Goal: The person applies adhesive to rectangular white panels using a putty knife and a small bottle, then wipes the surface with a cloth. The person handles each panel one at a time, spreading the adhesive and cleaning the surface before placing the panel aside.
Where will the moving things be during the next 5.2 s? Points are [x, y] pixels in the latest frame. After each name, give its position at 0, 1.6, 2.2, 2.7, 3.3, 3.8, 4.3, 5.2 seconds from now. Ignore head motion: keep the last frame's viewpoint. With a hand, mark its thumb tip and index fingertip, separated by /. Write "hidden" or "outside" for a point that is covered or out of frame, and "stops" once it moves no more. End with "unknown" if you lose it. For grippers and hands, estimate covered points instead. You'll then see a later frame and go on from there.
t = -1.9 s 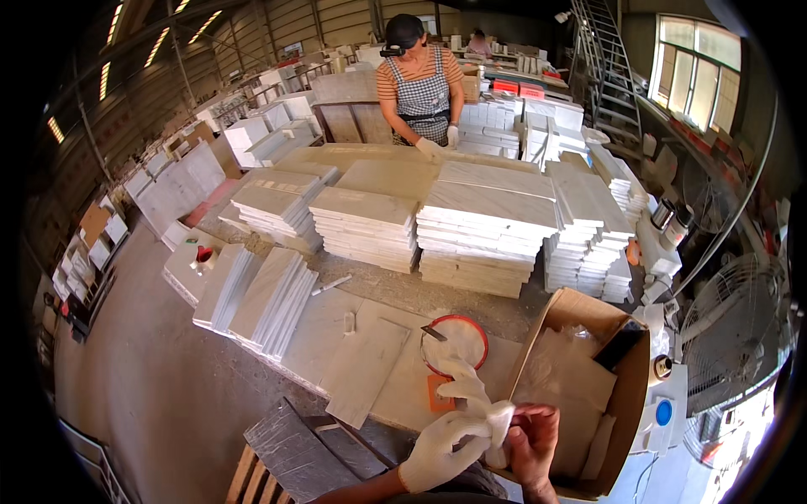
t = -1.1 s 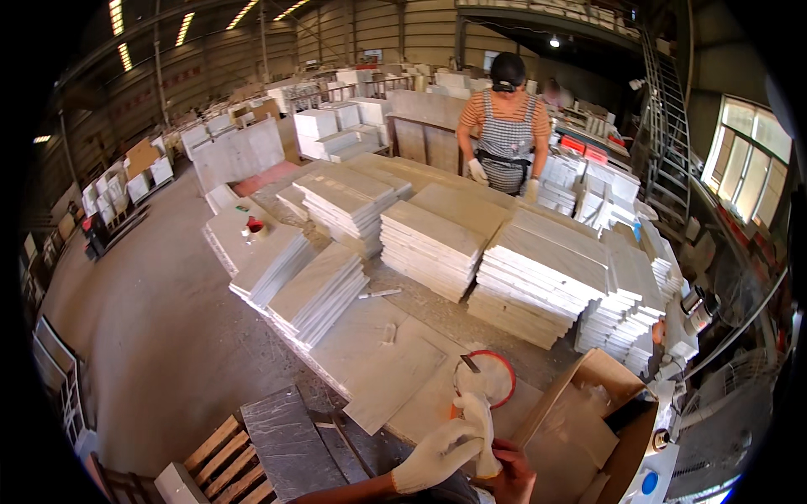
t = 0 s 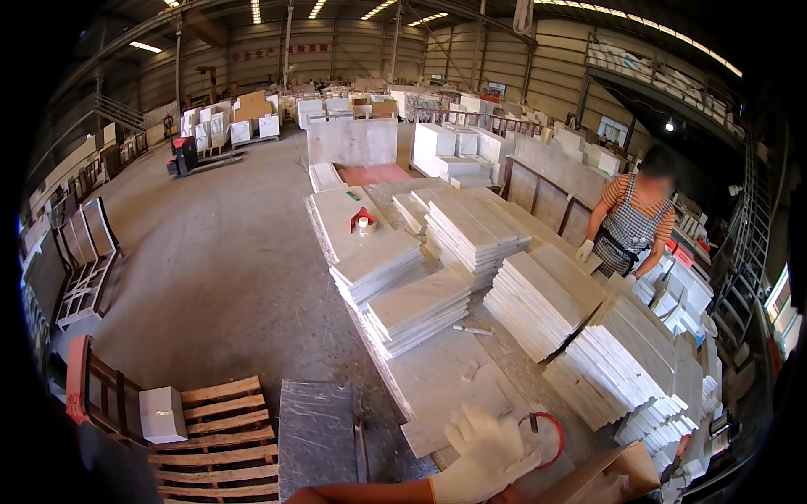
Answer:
rectangular white marble panel: [454, 413] [454, 413] [454, 413] [454, 413] [454, 413] [454, 413] [454, 413] [476, 413]
left hand: [520, 445]/[501, 423] [502, 480]/[522, 471] outside/[532, 502] outside outside outside/[549, 501] [454, 460]/[468, 449] [448, 447]/[466, 442]
right hand: [484, 456]/[479, 446] [503, 460]/[508, 445] [524, 464]/[530, 448] [564, 476]/[570, 458] [589, 491]/[592, 474] [552, 493]/[558, 487] [528, 465]/[525, 475] [435, 450]/[454, 439]

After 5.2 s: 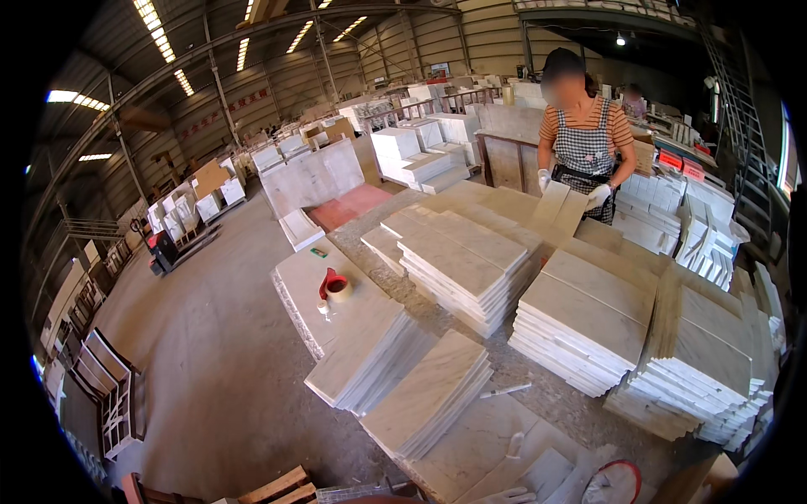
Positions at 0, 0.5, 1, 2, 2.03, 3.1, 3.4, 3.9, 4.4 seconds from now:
rectangular white marble panel: [540, 479] [535, 481] [525, 483] [507, 497] [506, 496] [512, 492] [506, 497] [521, 485] [519, 494]
left hand: outside outside outside [543, 485]/[561, 466] [545, 481]/[564, 462] [551, 468]/[565, 443] [555, 477]/[574, 452] outside outside

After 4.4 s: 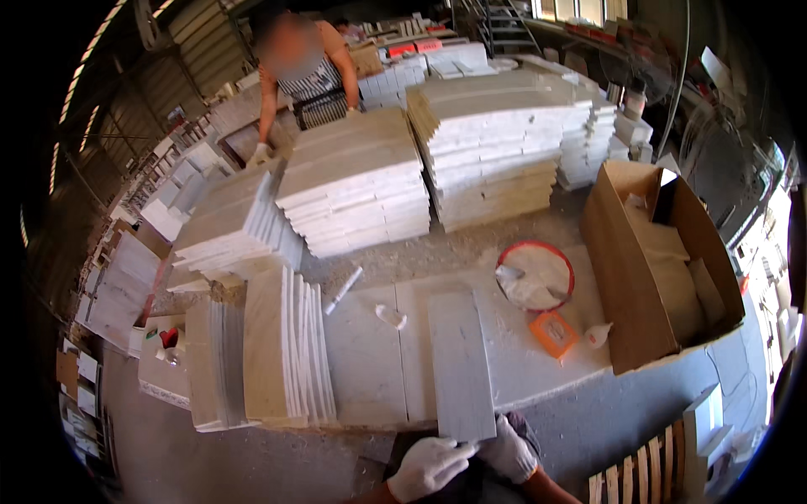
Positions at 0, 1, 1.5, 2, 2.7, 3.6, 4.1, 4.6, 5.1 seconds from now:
rectangular white marble panel: [462, 365] [454, 366] [454, 366] [456, 368] [456, 365] [446, 362] [457, 341] [454, 332] [446, 348]
left hand: [467, 467]/[471, 444] [420, 436]/[437, 438] [439, 432]/[449, 432] [455, 439]/[456, 442] [449, 437]/[455, 439] [440, 413]/[436, 409] [438, 400]/[436, 382] [426, 355]/[425, 349] [436, 351]/[436, 359]
right hand: [483, 430]/[473, 424] [488, 421]/[472, 421] [486, 431]/[468, 432] [480, 436]/[467, 434] [463, 432]/[464, 423] [450, 431]/[463, 399] [472, 391]/[477, 374] [485, 374]/[480, 366] [488, 377]/[476, 368]

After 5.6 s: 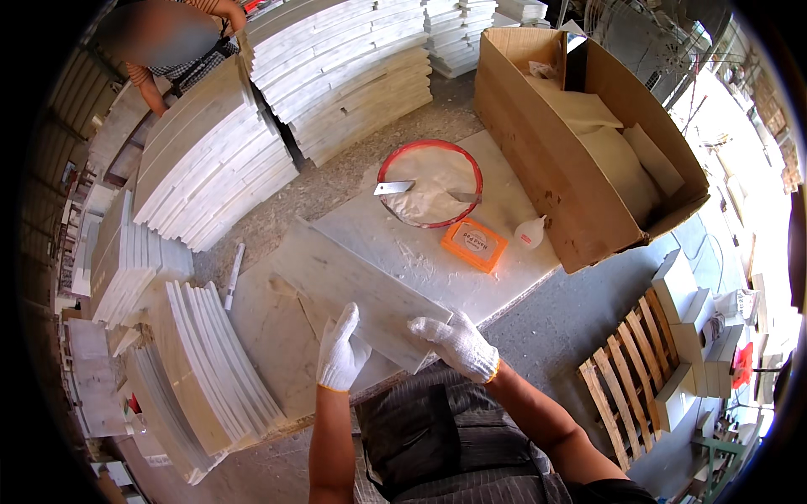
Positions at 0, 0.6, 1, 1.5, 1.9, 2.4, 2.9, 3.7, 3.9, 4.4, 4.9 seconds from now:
rectangular white marble panel: [359, 294] [337, 264] [334, 253] [336, 252] stops
dark metal putty knife blade: [464, 197] [464, 197] [464, 197] [459, 198] [449, 210] [439, 211] [444, 220] [433, 229] stops
left hand: [351, 305]/[357, 304] [333, 280]/[345, 264] [332, 268]/[344, 251] [333, 265]/[344, 249] [336, 264]/[350, 250] [335, 266]/[348, 254] [336, 263]/[353, 250] [341, 267]/[350, 254] [341, 266]/[346, 253] stops
right hand: [418, 323]/[406, 310] [449, 298]/[452, 272] [475, 213]/[475, 185] [485, 210]/[482, 192] [473, 219]/[470, 206] [462, 217]/[455, 208] [475, 225]/[466, 217] [464, 233]/[456, 221] stops

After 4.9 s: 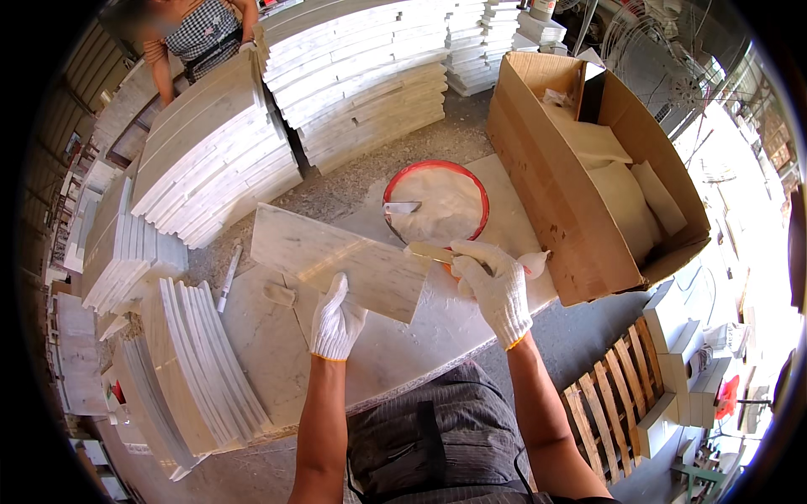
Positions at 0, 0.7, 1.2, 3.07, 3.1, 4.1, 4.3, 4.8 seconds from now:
dark metal putty knife blade: [432, 252] [432, 255] [432, 255] [454, 241] stops
small white glue bottle: [533, 265] [533, 265] [533, 265] [533, 287] [533, 291] [461, 296] stops
left hand: [336, 277]/[345, 262] [341, 276]/[347, 263] [347, 276]/[349, 259] [343, 281]/[350, 271] [343, 282]/[350, 272] [352, 288]/[354, 269] stops
right hand: [462, 262]/[456, 246] [460, 265]/[454, 254] [460, 265]/[453, 254] [523, 288]/[542, 272] [520, 295]/[539, 276] [466, 293]/[460, 271] [464, 291]/[454, 272] [460, 288]/[451, 276]

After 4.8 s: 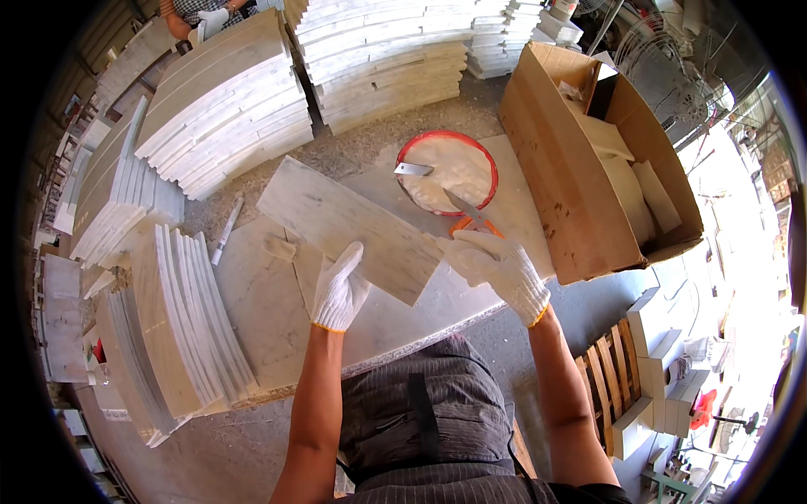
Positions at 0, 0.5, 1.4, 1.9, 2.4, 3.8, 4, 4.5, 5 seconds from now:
small white glue bottle: [468, 258] [468, 258] [539, 259] [532, 241] [531, 241] [531, 236] [531, 236] [531, 236] hidden
left hand: [360, 248]/[355, 223] [359, 247]/[355, 223] [361, 248]/[358, 244] [360, 250]/[358, 248] [362, 249]/[359, 243] [356, 252]/[356, 242] [355, 250]/[355, 231] [353, 250]/[358, 238] [363, 247]/[366, 240]
right hand: [467, 253]/[457, 242] [465, 253]/[458, 241] [549, 262]/[526, 244] [519, 245]/[537, 225] [525, 250]/[550, 225] [506, 294]/[537, 264] [491, 278]/[508, 247] [468, 218]/[470, 203] [500, 225]/[491, 214]

